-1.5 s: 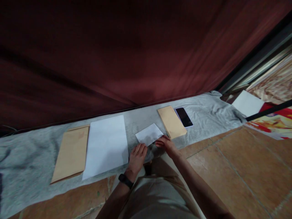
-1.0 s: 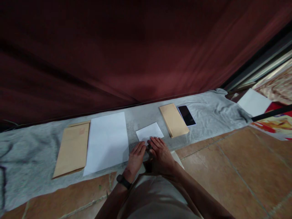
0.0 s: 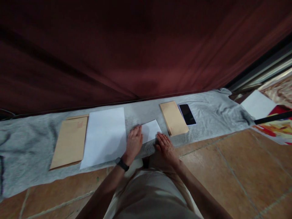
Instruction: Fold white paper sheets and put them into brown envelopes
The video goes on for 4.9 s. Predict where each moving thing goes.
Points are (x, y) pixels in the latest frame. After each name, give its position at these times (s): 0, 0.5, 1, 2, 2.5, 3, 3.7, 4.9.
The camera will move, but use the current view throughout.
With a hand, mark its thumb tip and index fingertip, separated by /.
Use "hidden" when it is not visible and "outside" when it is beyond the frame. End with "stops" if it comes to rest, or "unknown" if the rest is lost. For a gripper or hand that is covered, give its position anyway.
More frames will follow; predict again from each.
small folded white paper: (148, 132) (148, 134) (143, 128) (144, 130) (144, 130) (144, 130) (144, 130) (147, 131)
left hand: (142, 136)/(142, 128) (140, 133)/(141, 132) (139, 136)/(140, 135) (153, 139)/(151, 130) (155, 130)/(152, 122) (151, 146)/(149, 134) (140, 140)/(139, 136) (140, 140)/(139, 131)
right hand: (157, 146)/(156, 136) (157, 144)/(155, 135) (149, 146)/(144, 137) (150, 153)/(144, 145) (150, 151)/(145, 143) (150, 153)/(144, 145) (150, 150)/(146, 141) (156, 139)/(157, 139)

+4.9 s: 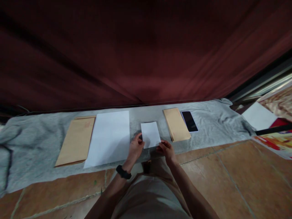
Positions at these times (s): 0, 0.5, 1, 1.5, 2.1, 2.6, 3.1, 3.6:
left hand: (143, 143)/(143, 134) (141, 141)/(142, 135) (150, 157)/(150, 149) (150, 157)/(150, 147) (149, 157)/(150, 147) (149, 157)/(149, 147) (146, 143)/(145, 139) (148, 149)/(151, 147)
right hand: (159, 143)/(160, 143) (161, 145)/(160, 142) (147, 150)/(143, 144) (145, 140)/(141, 134) (145, 139)/(143, 131) (156, 140)/(156, 131) (157, 140)/(157, 132) (158, 135)/(155, 135)

